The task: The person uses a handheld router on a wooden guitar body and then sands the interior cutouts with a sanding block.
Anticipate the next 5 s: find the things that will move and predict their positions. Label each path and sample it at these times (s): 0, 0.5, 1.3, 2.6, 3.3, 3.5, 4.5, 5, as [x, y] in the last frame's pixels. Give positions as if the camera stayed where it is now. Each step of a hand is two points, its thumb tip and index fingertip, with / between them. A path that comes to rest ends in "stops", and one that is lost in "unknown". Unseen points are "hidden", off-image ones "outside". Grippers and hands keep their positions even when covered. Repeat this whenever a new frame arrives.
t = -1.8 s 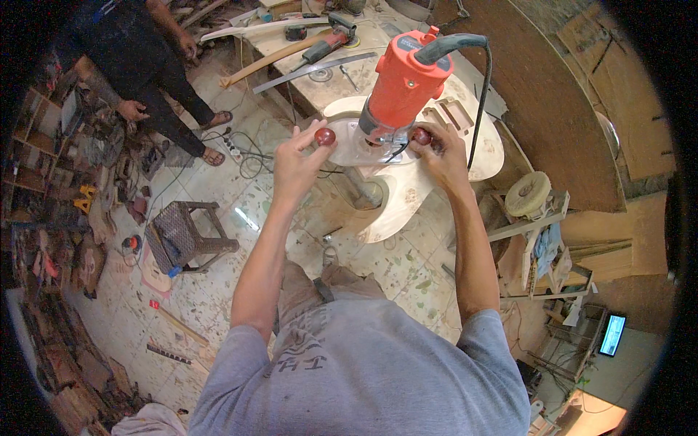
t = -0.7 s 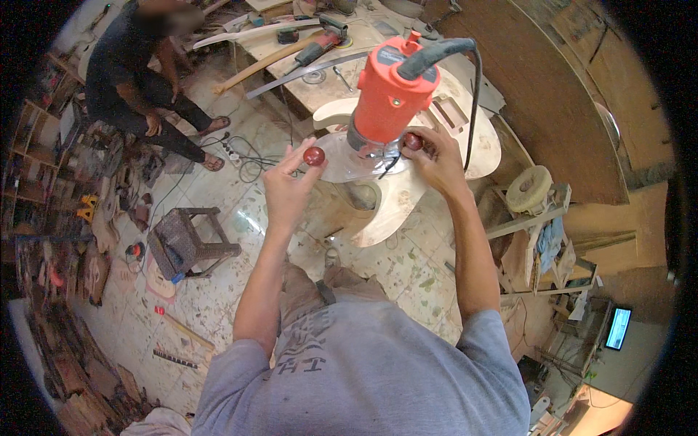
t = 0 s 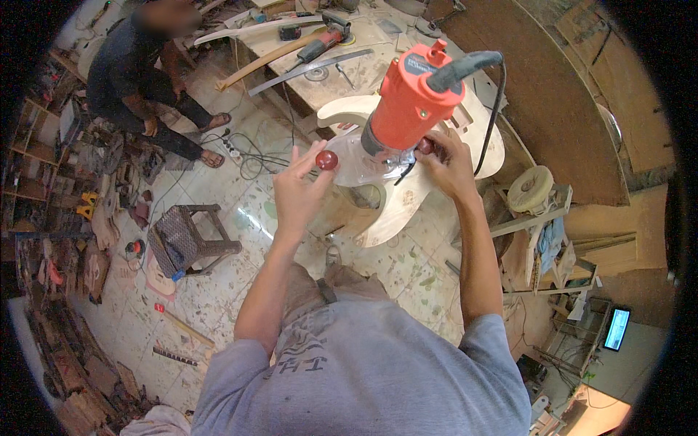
orange handheld router: [401, 116] [393, 105] [406, 107] [566, 214] [534, 328] [535, 290] [400, 405] [379, 393]
left hand: [334, 167]/[327, 144] [329, 156]/[325, 135] [339, 158]/[334, 138] [368, 182]/[378, 155] [362, 188]/[371, 164] [355, 167]/[364, 146] [384, 93]/[424, 106] [378, 105]/[420, 113]
right hand: [417, 156]/[420, 132] [414, 150]/[416, 129] [421, 155]/[422, 133] [580, 208]/[617, 212] [552, 339]/[582, 335] [554, 291]/[592, 295] [423, 414]/outside [391, 409]/outside

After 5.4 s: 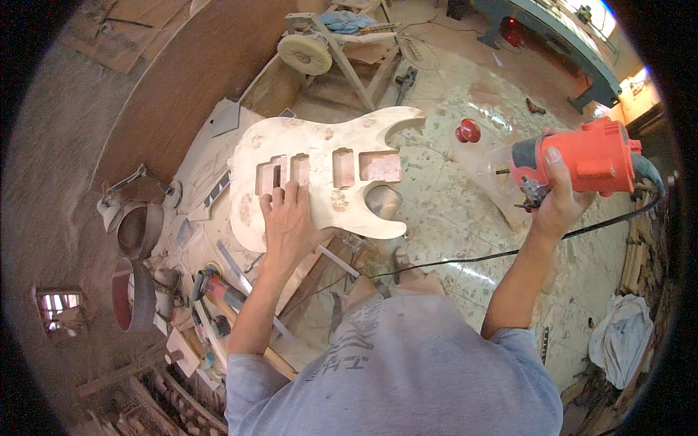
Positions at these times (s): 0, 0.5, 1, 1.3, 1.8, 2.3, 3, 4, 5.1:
orange handheld router: [549, 162] [465, 124] [397, 112] [387, 110] [384, 107] [379, 100] [389, 119] [383, 108] [377, 103]
left hand: [332, 227]/[304, 195] [317, 152]/[318, 130] [346, 156]/[344, 126] [346, 154]/[343, 131] [339, 146]/[335, 127] [334, 142]/[331, 128] [337, 154]/[337, 137] [336, 144]/[335, 128] [333, 140]/[332, 125]
right hand: [551, 149]/[581, 129] [431, 123]/[464, 93] [356, 129]/[378, 113] [347, 128]/[366, 107] [344, 120]/[365, 107] [340, 120]/[361, 102] [346, 132]/[368, 113] [342, 117]/[363, 102] [337, 116]/[357, 101]

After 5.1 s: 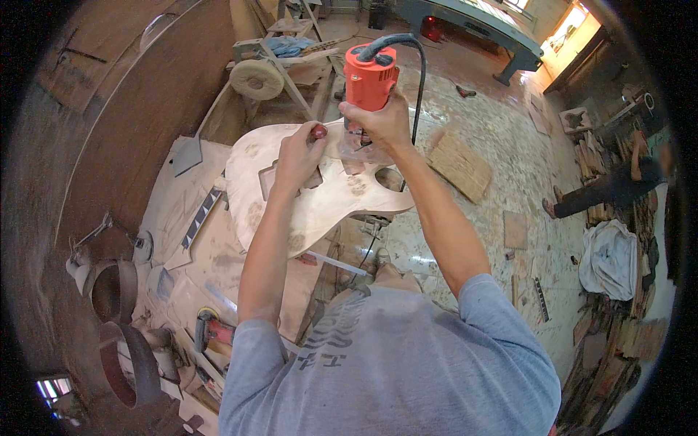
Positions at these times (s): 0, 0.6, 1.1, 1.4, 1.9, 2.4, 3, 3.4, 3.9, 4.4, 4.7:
orange handheld router: [366, 96] [369, 100] [377, 102] [375, 100] [368, 98] [373, 104] [373, 105] [366, 100] [376, 109] [376, 109] [386, 111]
left hand: [326, 139]/[319, 127] [326, 144]/[322, 132] [328, 144]/[324, 130] [328, 141]/[322, 130] [326, 138]/[321, 129] [328, 144]/[323, 133] [328, 144]/[323, 133] [326, 139]/[321, 126] [328, 147]/[325, 134] [328, 148]/[325, 135] [335, 151]/[330, 135]
right hand: [342, 107]/[354, 94] [346, 114]/[356, 108] [347, 112]/[358, 101] [347, 112]/[360, 100] [345, 109]/[357, 98] [347, 114]/[359, 108] [348, 116]/[360, 109] [344, 108]/[357, 101] [350, 119]/[362, 110] [351, 122]/[363, 113] [358, 123]/[370, 110]

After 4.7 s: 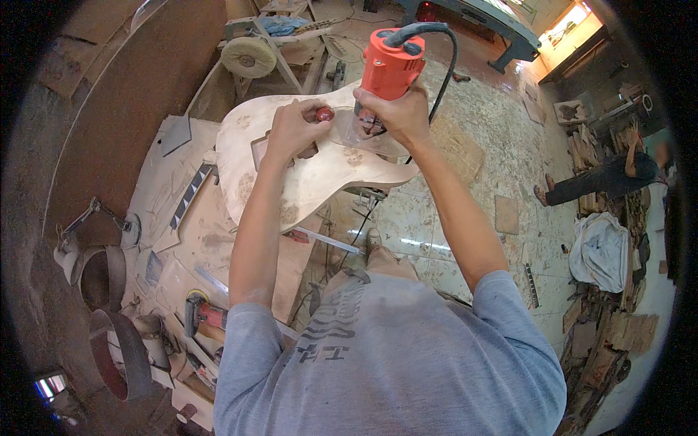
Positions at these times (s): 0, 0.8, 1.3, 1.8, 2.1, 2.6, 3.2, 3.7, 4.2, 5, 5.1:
orange handheld router: [384, 83] [398, 77] [408, 78] [414, 82] [407, 74] [413, 83] [403, 71] [416, 80] [406, 69] [418, 85] [421, 87]
left hand: [330, 123]/[325, 107] [351, 119]/[335, 94] [358, 119]/[345, 100] [358, 125]/[348, 107] [356, 119]/[342, 103] [357, 127]/[350, 110] [353, 122]/[346, 108] [356, 127]/[350, 112] [356, 120]/[347, 109] [358, 135]/[352, 116] [359, 135]/[352, 117]
right hand: [357, 92]/[368, 81] [374, 85]/[386, 74] [383, 85]/[392, 73] [387, 92]/[400, 74] [384, 84]/[393, 67] [389, 93]/[399, 80] [382, 84]/[389, 65] [391, 94]/[401, 65] [386, 82]/[391, 55] [396, 97]/[404, 64] [397, 96]/[404, 64]

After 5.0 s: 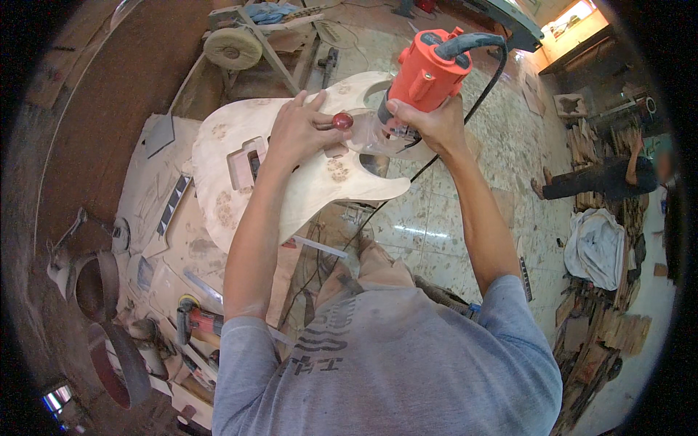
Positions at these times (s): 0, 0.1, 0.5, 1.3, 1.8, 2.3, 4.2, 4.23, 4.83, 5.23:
orange handheld router: [416, 87] [419, 89] [414, 80] [410, 86] [397, 74] [405, 84] [396, 83] [394, 82] [392, 83] [379, 80]
left hand: [347, 140]/[340, 118] [347, 140]/[341, 118] [346, 133]/[340, 114] [341, 134]/[336, 122] [333, 127]/[329, 114] [338, 133]/[331, 123] [327, 142]/[318, 132] [325, 142]/[317, 132] [322, 143]/[314, 129] [313, 140]/[306, 128]
right hand: [388, 105]/[400, 63] [390, 104]/[399, 64] [386, 99]/[400, 56] [379, 104]/[394, 80] [368, 92]/[379, 71] [375, 100]/[389, 77] [366, 106]/[379, 62] [365, 106]/[378, 62] [361, 109]/[373, 64] [351, 103]/[359, 71]

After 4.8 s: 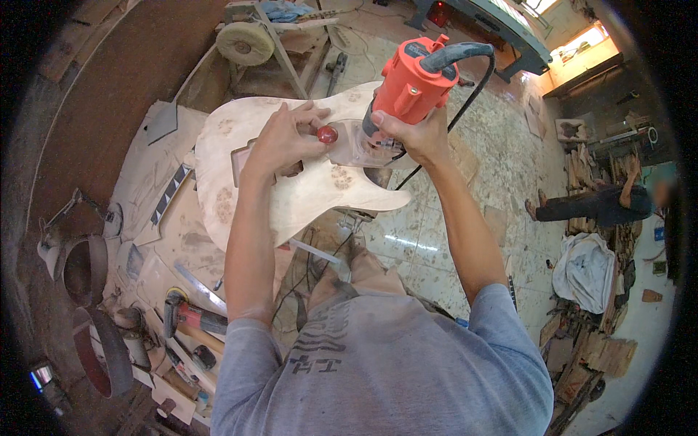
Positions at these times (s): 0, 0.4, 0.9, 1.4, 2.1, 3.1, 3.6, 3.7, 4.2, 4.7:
orange handheld router: [402, 96] [390, 92] [390, 101] [382, 102] [383, 101] [387, 104] [397, 105] [400, 104] [407, 99] [556, 132]
left hand: [326, 148]/[320, 134] [318, 144]/[312, 132] [316, 155]/[306, 143] [307, 156]/[298, 145] [311, 151]/[298, 140] [310, 155]/[302, 143] [318, 155]/[309, 143] [318, 154]/[311, 143] [326, 148]/[322, 134] [620, 128]/[603, 85]
right hand: [370, 119]/[386, 76] [362, 113]/[372, 81] [360, 125]/[374, 79] [351, 127]/[366, 79] [351, 118]/[368, 89] [353, 119]/[369, 95] [363, 116]/[379, 89] [366, 117]/[381, 89] [377, 115]/[394, 78] [500, 100]/[540, 85]

